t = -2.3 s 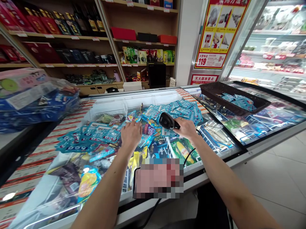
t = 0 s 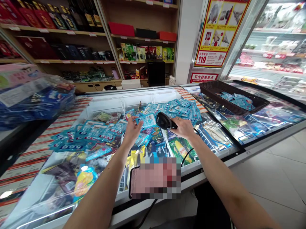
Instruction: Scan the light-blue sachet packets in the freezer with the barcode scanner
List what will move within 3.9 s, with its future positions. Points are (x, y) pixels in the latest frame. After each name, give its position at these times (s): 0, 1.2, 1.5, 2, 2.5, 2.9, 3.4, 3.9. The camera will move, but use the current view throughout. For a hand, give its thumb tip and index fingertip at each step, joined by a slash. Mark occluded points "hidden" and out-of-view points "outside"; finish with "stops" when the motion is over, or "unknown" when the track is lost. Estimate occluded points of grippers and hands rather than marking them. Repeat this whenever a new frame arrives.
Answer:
black handheld barcode scanner: (164, 122) (162, 124) (163, 123) (164, 122) (165, 121) (165, 121) (163, 113) (166, 115)
light-blue sachet packet: (147, 121) (146, 121) (145, 121) (139, 125) hidden hidden hidden hidden
left hand: (143, 121)/(138, 118) (143, 122)/(139, 118) (141, 121)/(136, 116) (142, 124)/(143, 121) (143, 125)/(142, 122) (143, 124)/(140, 118) (146, 125)/(148, 118) (148, 123)/(148, 116)
right hand: (171, 127)/(170, 121) (170, 129)/(168, 123) (170, 128)/(169, 122) (171, 128)/(169, 121) (172, 127)/(170, 120) (172, 127)/(170, 120) (170, 120)/(169, 114) (173, 121)/(172, 115)

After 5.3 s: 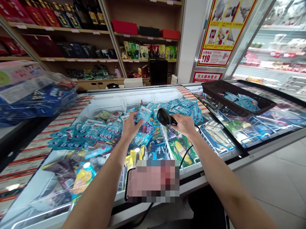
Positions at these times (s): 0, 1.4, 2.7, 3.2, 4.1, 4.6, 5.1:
light-blue sachet packet: (143, 114) (145, 116) (139, 115) (125, 118) (122, 116) stops

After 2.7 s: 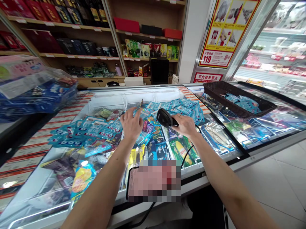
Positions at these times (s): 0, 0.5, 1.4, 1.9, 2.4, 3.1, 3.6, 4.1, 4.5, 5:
light-blue sachet packet: (142, 114) (127, 116) (125, 114) stops
left hand: (142, 119)/(143, 110) (142, 119)/(139, 114) (151, 121)/(142, 118) (145, 118)/(141, 111) (142, 117)/(142, 109) (144, 117)/(145, 109) stops

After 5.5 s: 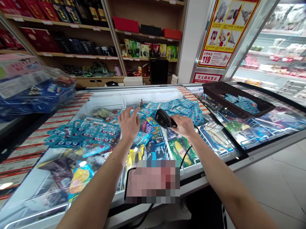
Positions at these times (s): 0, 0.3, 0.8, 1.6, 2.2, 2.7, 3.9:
black handheld barcode scanner: (164, 119) (166, 117) (171, 113) (171, 114) (169, 117) (167, 119) (165, 120)
light-blue sachet packet: (140, 113) (128, 114) hidden hidden hidden hidden hidden
light-blue sachet packet: hidden hidden hidden (154, 108) (148, 116) stops
left hand: (139, 118)/(140, 109) (140, 118)/(140, 118) (144, 118)/(145, 111) (154, 113)/(154, 106) (150, 120)/(147, 118) (148, 122)/(145, 116) (143, 120)/(145, 113)
right hand: (171, 125)/(171, 118) (173, 123)/(172, 117) (177, 120)/(178, 115) (178, 121)/(177, 114) (176, 123)/(175, 117) (174, 125)/(173, 119) (171, 126)/(171, 119)

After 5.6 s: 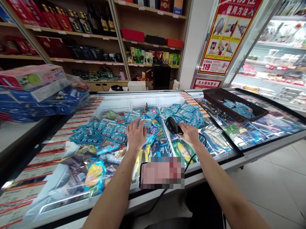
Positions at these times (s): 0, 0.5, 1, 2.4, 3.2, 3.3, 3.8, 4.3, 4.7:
light-blue sachet packet: hidden hidden (163, 116) (155, 122) (155, 118) (156, 119) (156, 120) (156, 120) (148, 120)
left hand: (146, 128)/(147, 120) (153, 129)/(158, 122) (162, 124)/(166, 118) (156, 124)/(150, 115) (152, 120)/(150, 120) (150, 120)/(149, 121) (150, 120)/(148, 122) (150, 120)/(148, 122) (145, 121)/(139, 113)

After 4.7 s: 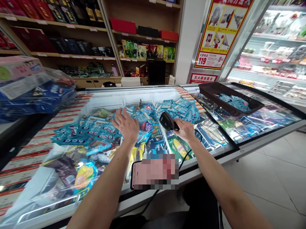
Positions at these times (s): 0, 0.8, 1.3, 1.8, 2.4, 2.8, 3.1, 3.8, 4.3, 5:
black handheld barcode scanner: (168, 122) (174, 118) (173, 118) (170, 121) (168, 123) (167, 124) stops
light-blue sachet packet: hidden (162, 116) (153, 118) (152, 118) (152, 117) (152, 117) (152, 117) (152, 117) (150, 116) (149, 115)
left hand: (136, 118)/(129, 109) (159, 129)/(163, 121) (155, 123)/(152, 115) (153, 122)/(148, 114) (150, 120)/(146, 113) (151, 120)/(147, 113) (150, 120)/(147, 113) (151, 120)/(147, 113) (149, 119)/(145, 112) (147, 119)/(144, 112)
right hand: (175, 127)/(174, 121) (179, 124)/(180, 119) (178, 125)/(178, 119) (176, 127)/(176, 121) (176, 129)/(175, 123) (174, 129)/(173, 123) stops

